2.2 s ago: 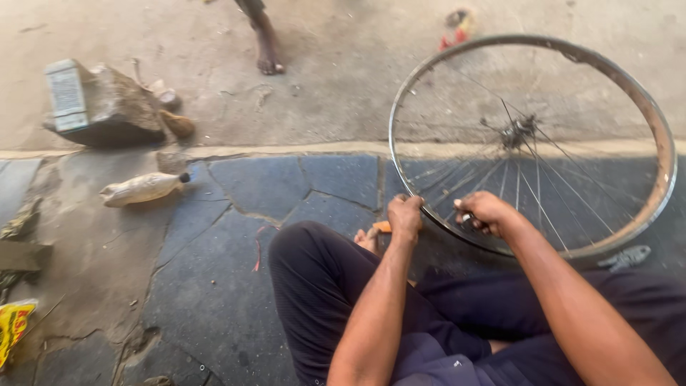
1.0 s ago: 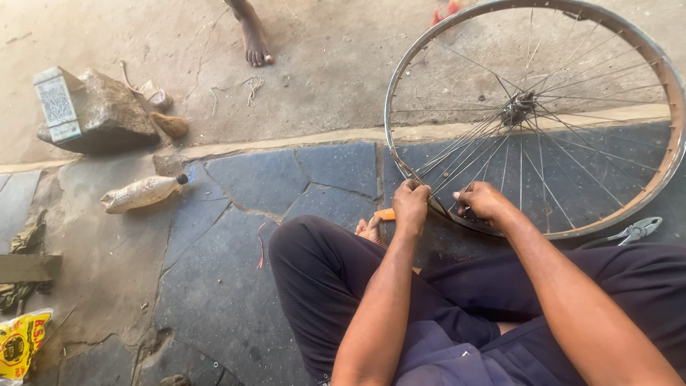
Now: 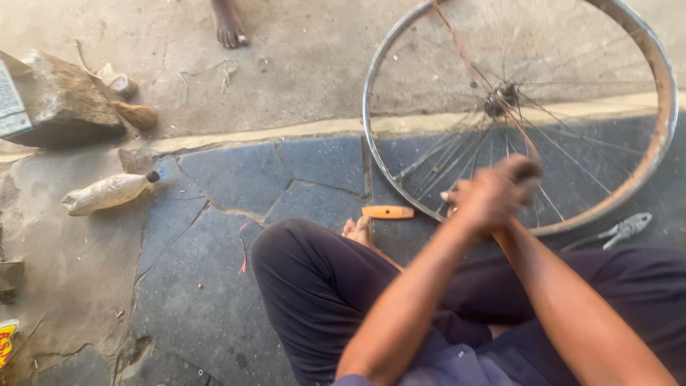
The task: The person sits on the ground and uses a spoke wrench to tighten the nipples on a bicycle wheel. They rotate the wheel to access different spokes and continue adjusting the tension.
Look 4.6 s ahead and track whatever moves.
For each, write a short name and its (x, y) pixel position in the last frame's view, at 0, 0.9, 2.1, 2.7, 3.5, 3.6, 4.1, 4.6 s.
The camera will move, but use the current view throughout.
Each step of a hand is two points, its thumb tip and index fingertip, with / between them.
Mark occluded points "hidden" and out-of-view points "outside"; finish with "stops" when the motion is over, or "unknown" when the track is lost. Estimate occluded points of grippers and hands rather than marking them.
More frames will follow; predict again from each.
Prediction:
metal spoked bicycle wheel: (514, 107) (519, 111) (501, 120) (508, 119) (513, 115) (516, 113) (507, 107) (512, 114)
round metal spoke wrench: (474, 197) (502, 179) hidden hidden hidden hidden hidden hidden
brown rubber rim strip: (498, 99) (395, 138) outside (575, 126) outside outside outside outside
left hand: (532, 186)/(525, 176) (399, 157)/(401, 154) (471, 222)/(464, 214) (457, 216)/(456, 213) (481, 232)/(462, 209) (482, 231)/(463, 208) (479, 225)/(463, 204) (468, 217)/(453, 204)
right hand: (445, 194)/(447, 201) (489, 164)/(490, 164) outside (542, 43)/(560, 48) outside outside outside (627, 146)/(632, 130)

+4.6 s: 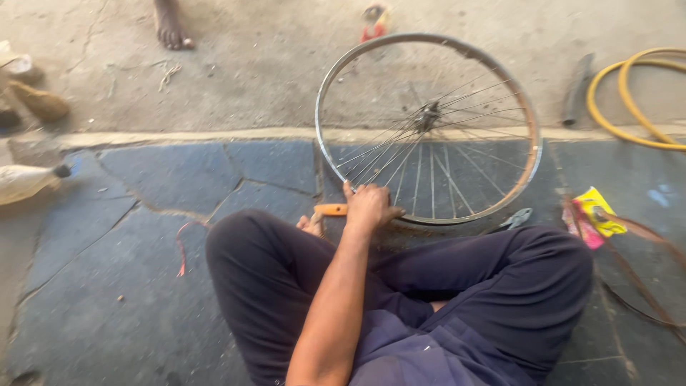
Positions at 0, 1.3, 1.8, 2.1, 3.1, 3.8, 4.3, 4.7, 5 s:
metal spoked bicycle wheel: (429, 127) (441, 114) (441, 114) (441, 117) (437, 114) (434, 116) stops
round metal spoke wrench: hidden (424, 198) (404, 236) (466, 167) (429, 188) (416, 201) stops
brown rubber rim strip: (632, 268) (583, 212) stops
left hand: (398, 213)/(385, 203) (337, 149)/(333, 146) (331, 152)/(331, 148) (352, 158)/(345, 162) (376, 179)/(370, 179) (373, 181)/(365, 181) stops
right hand: (506, 150)/(508, 139) (427, 210)/(419, 198) (398, 229)/(391, 231) (473, 163)/(456, 155) (427, 185)/(422, 183) (414, 190)/(411, 194) (416, 191)/(415, 198) (421, 193)/(415, 192) (419, 196)/(412, 188)

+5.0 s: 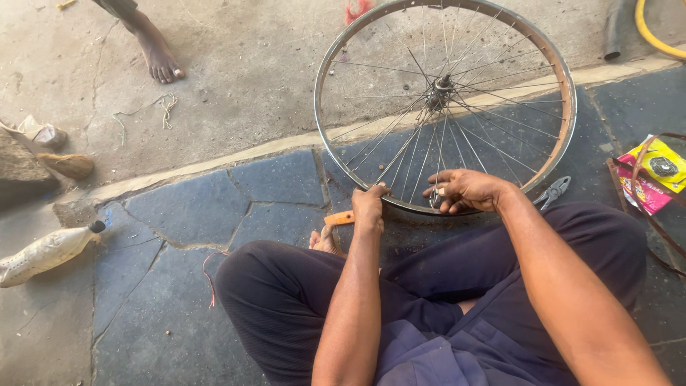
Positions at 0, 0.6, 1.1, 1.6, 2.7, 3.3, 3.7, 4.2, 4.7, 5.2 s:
right hand: (441, 191)/(433, 180) (430, 191)/(446, 178) (434, 185)/(449, 171) (427, 194)/(436, 186) (443, 191)/(432, 176) (428, 193)/(443, 174) (431, 192)/(441, 170) (423, 195)/(445, 175) (429, 192)/(438, 177) (435, 195)/(432, 182)

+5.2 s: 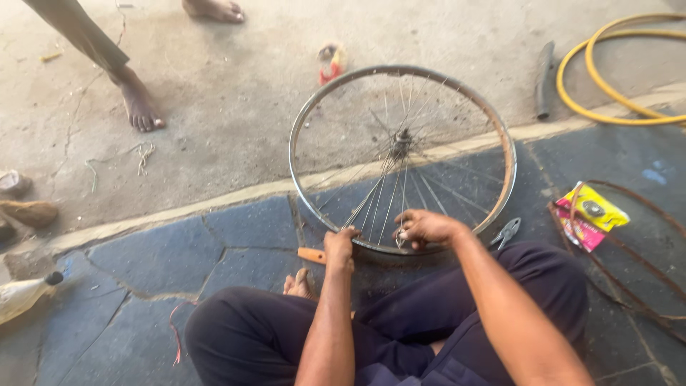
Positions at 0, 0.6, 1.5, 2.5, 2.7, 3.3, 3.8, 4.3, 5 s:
round metal spoke wrench: (401, 237) (399, 236) hidden (402, 238) (399, 241) (373, 234) (373, 234) (373, 234) hidden
left hand: (353, 227)/(355, 230) (352, 223)/(356, 227) (358, 224)/(360, 227) (357, 226)/(359, 229) (358, 226)/(360, 229) (357, 228)/(361, 230) (356, 225)/(359, 229) (354, 224)/(356, 229) (355, 213)/(355, 214)
right hand: (402, 234)/(399, 222) (402, 232)/(396, 215) (396, 233)/(412, 217) (398, 233)/(406, 222) (395, 233)/(408, 217) (397, 235)/(404, 213) (401, 241)/(404, 212) (398, 233)/(410, 217) (367, 264)/(357, 249)

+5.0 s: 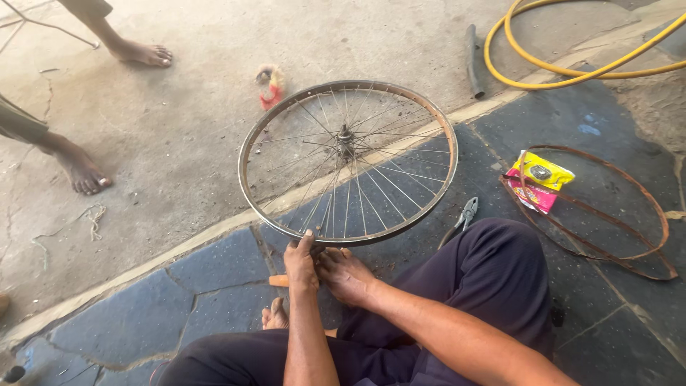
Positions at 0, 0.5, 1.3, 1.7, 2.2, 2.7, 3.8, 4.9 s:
round metal spoke wrench: hidden hidden (387, 185) (381, 202) (368, 231) (368, 231) (366, 237) (364, 240)
left hand: (309, 231)/(310, 231) (311, 230)/(312, 232) (313, 237)/(313, 240) (313, 238)/(314, 242) (313, 240)/(310, 245) (312, 242)/(308, 246) (310, 244)/(312, 249) (308, 247)/(310, 250)
right hand: (329, 279)/(317, 267) (343, 264)/(342, 262) (391, 173)/(374, 176) (379, 190)/(370, 192) (363, 227)/(367, 225) (365, 223)/(364, 223) (366, 227)/(362, 230) (361, 231)/(362, 234)

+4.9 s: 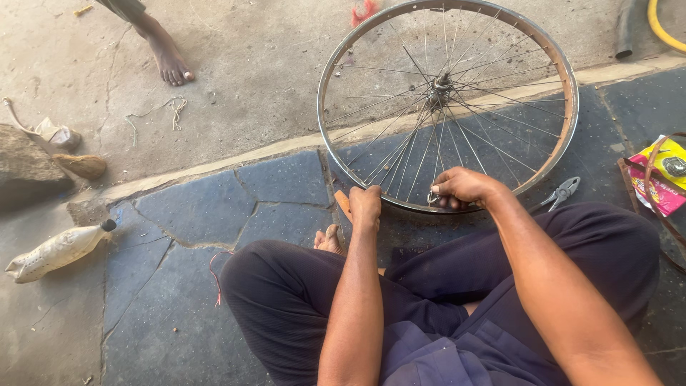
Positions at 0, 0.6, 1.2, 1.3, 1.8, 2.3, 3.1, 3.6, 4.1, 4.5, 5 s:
right hand: (436, 187)/(435, 190) (430, 186)/(439, 194) (417, 185)/(435, 186) (420, 181)/(438, 170) (429, 184)/(422, 171) (434, 187)/(427, 183) (422, 189)/(434, 168) (428, 188)/(436, 188) (418, 191)/(441, 192) (421, 185)/(435, 171) (426, 184)/(438, 174)

